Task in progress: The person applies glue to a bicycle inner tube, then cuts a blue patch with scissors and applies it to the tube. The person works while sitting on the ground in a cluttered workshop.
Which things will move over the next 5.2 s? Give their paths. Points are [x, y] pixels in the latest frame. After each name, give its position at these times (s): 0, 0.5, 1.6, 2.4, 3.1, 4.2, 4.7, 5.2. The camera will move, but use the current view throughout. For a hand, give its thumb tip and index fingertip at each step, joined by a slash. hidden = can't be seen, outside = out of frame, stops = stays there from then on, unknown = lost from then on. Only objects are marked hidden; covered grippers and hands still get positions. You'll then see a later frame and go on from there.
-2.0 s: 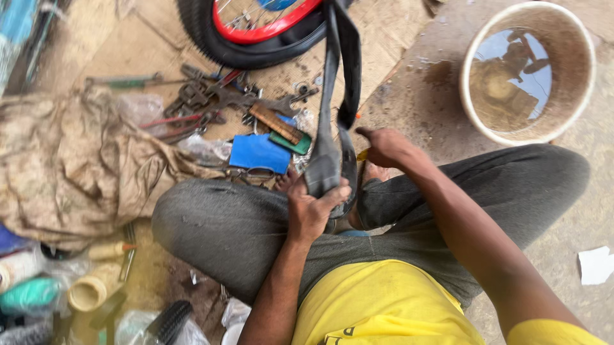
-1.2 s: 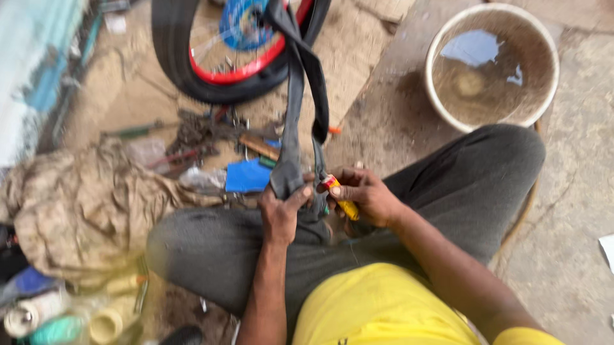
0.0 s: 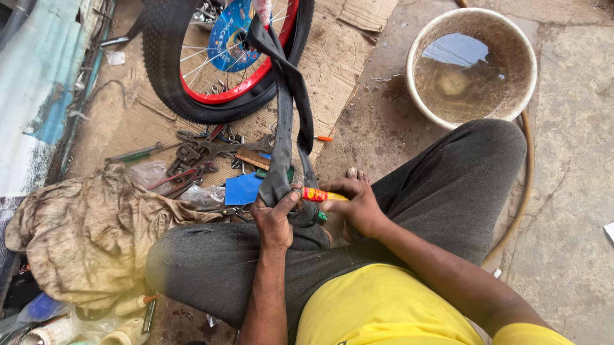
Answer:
black bicycle inner tube: [281, 158] [282, 168] [299, 169] [300, 169] [300, 167] [283, 167] stops
yellow and red glue tube: [323, 196] [326, 198] [324, 163] [319, 159] [314, 159] [350, 173] [338, 191] [342, 188]
left hand: [295, 195]/[285, 182] [301, 191]/[296, 181] [330, 205]/[314, 182] [333, 204]/[314, 177] [334, 203]/[318, 181] [309, 196]/[306, 186] stops
right hand: [325, 207]/[322, 189] [329, 189]/[322, 189] [331, 167]/[333, 151] [320, 155]/[321, 140] [313, 161]/[316, 141] [360, 171]/[361, 163] [340, 200]/[345, 188] [355, 187]/[353, 181]

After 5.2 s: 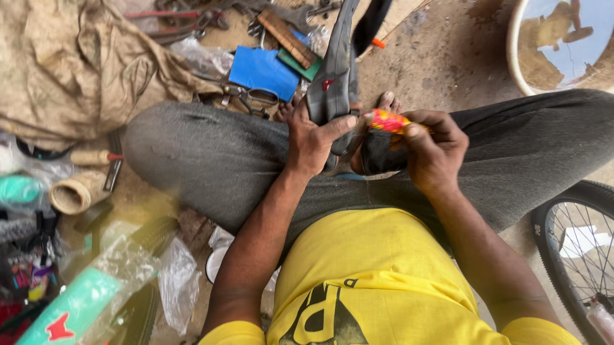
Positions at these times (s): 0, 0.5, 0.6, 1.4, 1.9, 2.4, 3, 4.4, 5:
black bicycle inner tube: [336, 69] [352, 66] [354, 61] [353, 62] [341, 53] [336, 57] [341, 56] [337, 84] [337, 82]
yellow and red glue tube: [391, 123] [402, 133] [395, 136] [390, 144] [385, 135] [344, 143] [341, 157] outside outside
left hand: [352, 119]/[352, 102] [355, 128]/[352, 103] [356, 128]/[359, 109] [357, 130]/[359, 108] [355, 117]/[352, 94] [359, 115]/[356, 84] [360, 124]/[361, 91] [342, 131]/[342, 106] [349, 139]/[344, 111]
right hand: [409, 127]/[409, 118] [386, 147]/[391, 133] [386, 138]/[385, 128] [371, 158]/[365, 133] [391, 129]/[380, 120] [377, 145]/[393, 120] [401, 133]/[384, 136] [372, 128]/[343, 106] [365, 132]/[339, 107]

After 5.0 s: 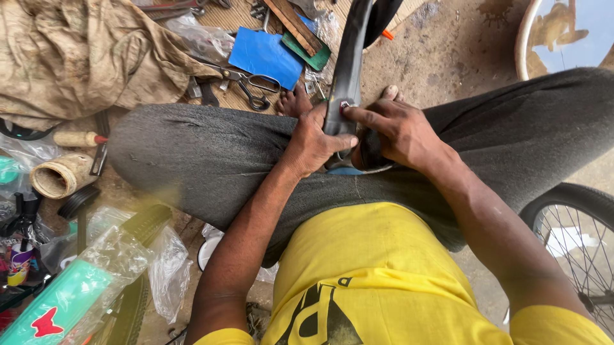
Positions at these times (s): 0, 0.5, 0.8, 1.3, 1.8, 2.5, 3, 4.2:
black bicycle inner tube: [346, 79] [345, 77] [345, 80] [347, 81] [349, 82] [353, 76] [348, 78] [345, 53]
left hand: [355, 141]/[352, 110] [353, 141]/[348, 111] [355, 142]/[350, 115] [352, 142]/[341, 100] [354, 144]/[338, 95] [356, 146]/[336, 95] [354, 141]/[347, 102] [362, 117]/[357, 96]
right hand: [373, 134]/[347, 108] [375, 133]/[346, 107] [372, 135]/[349, 105] [376, 136]/[347, 104] [368, 142]/[335, 112] [370, 133]/[343, 103] [379, 137]/[352, 110] [326, 78]/[323, 62]

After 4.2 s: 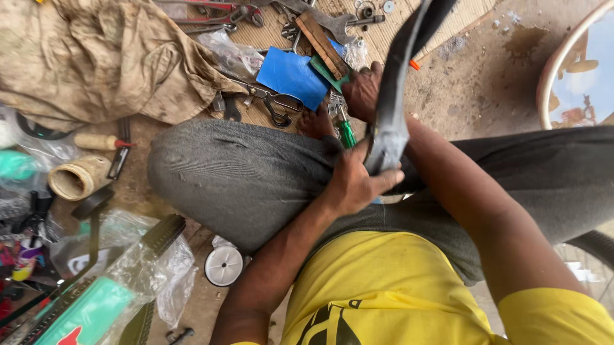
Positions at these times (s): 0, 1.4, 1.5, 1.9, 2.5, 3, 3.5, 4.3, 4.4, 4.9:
black bicycle inner tube: [390, 105] [395, 75] [393, 76] [389, 72] [392, 81] [412, 107] [495, 131] [576, 10] [573, 42] [533, 123]
blue patch sheet with patterned black back: [293, 78] [299, 71] [306, 63] [300, 28] outside stops
left hand: [398, 173]/[395, 148] [407, 163]/[401, 131] [405, 163]/[398, 131] [405, 155]/[396, 116] [402, 166]/[389, 139] [411, 189]/[413, 151] [485, 225]/[505, 156] [584, 118]/[589, 39] [570, 139]/[578, 65] [498, 196]/[514, 162]
right hand: [353, 104]/[352, 88] [312, 65]/[308, 50] [322, 56]/[324, 53] [326, 22]/[328, 22] [304, 25]/[310, 5] [333, 58]/[336, 52] [517, 135]/[519, 113] [529, 91]/[532, 75] [551, 84]/[556, 71] [449, 96]/[444, 83]

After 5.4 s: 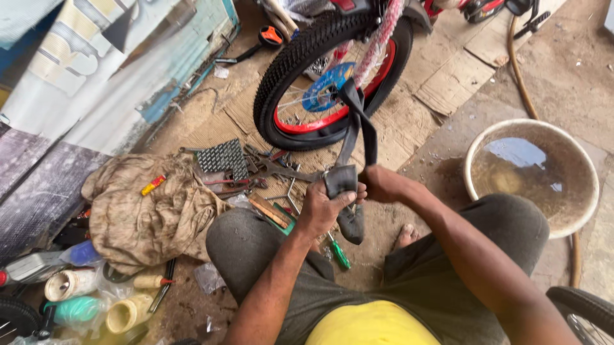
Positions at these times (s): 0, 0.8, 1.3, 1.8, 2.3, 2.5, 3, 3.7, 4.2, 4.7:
black bicycle inner tube: [343, 171] [355, 177] [362, 172] [351, 179] [353, 181] [352, 180] [346, 184] [332, 188] stops
left hand: [354, 194]/[358, 182] [363, 202]/[371, 190] [370, 218]/[370, 205] [348, 221]/[347, 216] [351, 217]/[350, 216] [351, 217]/[349, 213] [350, 226]/[352, 215] [347, 211]/[345, 202] stops
right hand: [361, 192]/[360, 190] [385, 182]/[383, 169] [362, 201]/[353, 199] [360, 186]/[353, 183] [358, 181]/[354, 179] [356, 181]/[352, 178] [353, 190]/[347, 187] [365, 208]/[365, 203] [356, 216]/[356, 209] [355, 217]/[357, 208]

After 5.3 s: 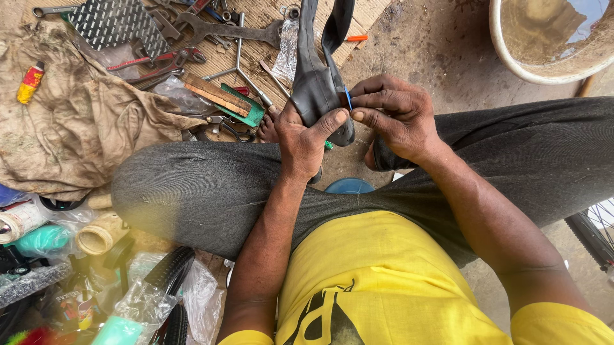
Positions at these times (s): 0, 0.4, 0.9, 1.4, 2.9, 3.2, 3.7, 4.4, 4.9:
black bicycle inner tube: [313, 77] [313, 78] [310, 75] [306, 74] [308, 76] [302, 75] [296, 77] [307, 81] [310, 81]
small square tube patch: [348, 100] [349, 102] [343, 97] [335, 96] [335, 104] [335, 101] [328, 100] [342, 111] [349, 108]
small blue patch backing film: hidden hidden hidden hidden hidden [350, 92] [384, 80] stops
left hand: [340, 114]/[330, 99] [341, 114]/[330, 101] [338, 112]/[328, 102] [334, 109]/[319, 98] [331, 113]/[318, 96] [322, 115]/[309, 98] [313, 116]/[302, 93] [325, 124]/[313, 98] [330, 123]/[316, 97]
right hand: [355, 117]/[353, 108] [358, 112]/[354, 104] [350, 106]/[347, 101] [343, 112]/[342, 103] [347, 110]/[349, 107] [367, 87]/[371, 92] [389, 67]/[392, 76] [359, 126]/[355, 119] [363, 113]/[368, 116]

